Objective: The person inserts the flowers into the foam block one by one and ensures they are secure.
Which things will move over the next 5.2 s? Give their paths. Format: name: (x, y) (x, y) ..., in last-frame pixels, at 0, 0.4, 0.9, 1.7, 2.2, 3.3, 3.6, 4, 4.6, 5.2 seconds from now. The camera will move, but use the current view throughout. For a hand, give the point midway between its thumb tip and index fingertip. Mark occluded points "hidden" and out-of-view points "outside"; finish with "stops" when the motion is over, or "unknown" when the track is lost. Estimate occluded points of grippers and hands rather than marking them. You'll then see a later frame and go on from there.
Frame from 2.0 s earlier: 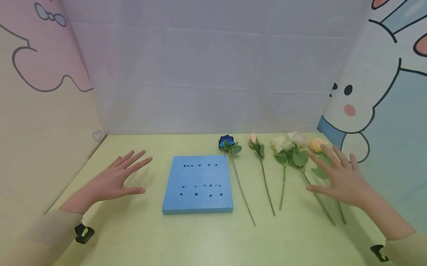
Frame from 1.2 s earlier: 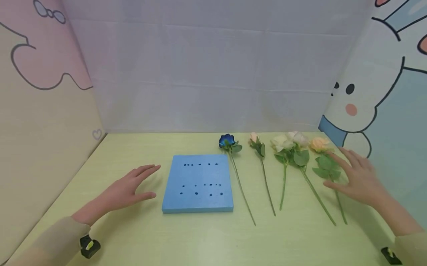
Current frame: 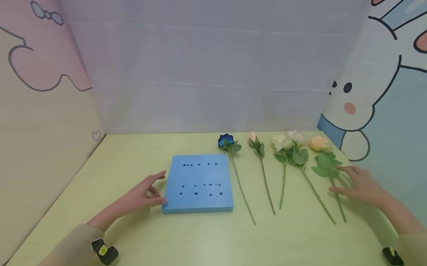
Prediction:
peach rose: (329, 169) (329, 169) (329, 169) (323, 169) (324, 167) (324, 154) (322, 144) (311, 122) (275, 109) (242, 107)
right hand: (333, 178) (333, 183) (335, 183) (326, 182) (329, 181) (326, 172) (320, 162) (304, 147) (269, 135) (238, 132)

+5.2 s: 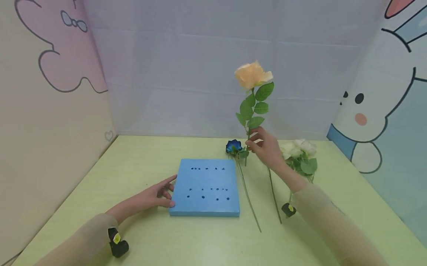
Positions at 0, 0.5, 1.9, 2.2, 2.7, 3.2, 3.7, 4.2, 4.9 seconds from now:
peach rose: (251, 113) (227, 114) (194, 121) (194, 122) stops
right hand: (246, 138) (225, 137) (192, 144) (191, 145) (191, 151) (191, 152) (191, 152) (191, 151) (203, 145)

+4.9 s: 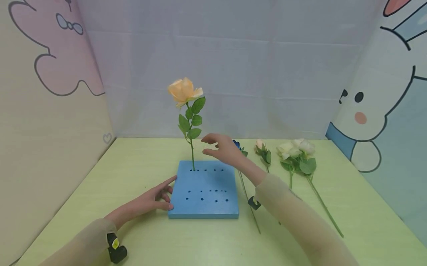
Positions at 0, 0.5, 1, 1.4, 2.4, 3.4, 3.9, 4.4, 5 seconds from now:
pale pinkish-white rose: (310, 179) (310, 179) (310, 179) (310, 179) (310, 179) (310, 179) (310, 180) (312, 179) (321, 168)
right hand: (201, 146) (220, 145) (254, 145) (277, 148) (308, 166) (313, 187) (314, 187) (318, 186) (324, 174)

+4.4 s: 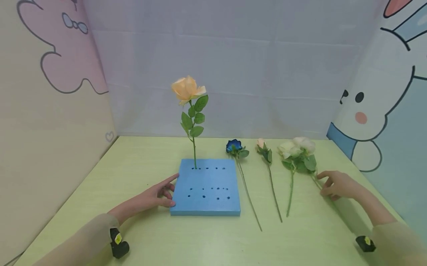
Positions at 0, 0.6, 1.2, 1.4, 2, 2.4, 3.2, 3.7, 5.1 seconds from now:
pale pinkish-white rose: (314, 176) (323, 164) (311, 132) (302, 123) (262, 107) (249, 106) (235, 111) (230, 112) (224, 118)
right hand: (319, 185) (325, 173) (312, 148) (302, 142) (263, 134) (247, 133) (230, 136) (227, 136) (223, 142)

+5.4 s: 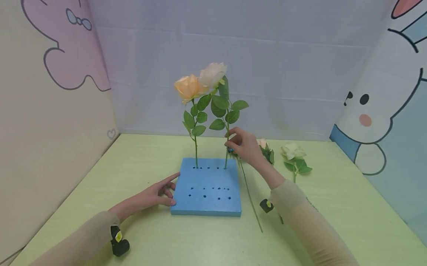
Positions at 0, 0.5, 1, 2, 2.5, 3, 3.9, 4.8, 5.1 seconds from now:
right hand: (224, 141) (223, 145) (224, 149) (222, 153) (222, 154) (223, 155) (222, 155) (242, 149) (251, 148)

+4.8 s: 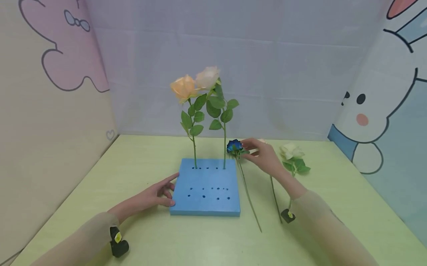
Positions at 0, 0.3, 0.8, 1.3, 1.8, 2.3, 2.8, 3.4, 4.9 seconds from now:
right hand: (241, 149) (250, 148) (263, 149) (270, 154) (279, 160) (286, 167) (292, 178) (292, 182) (302, 185)

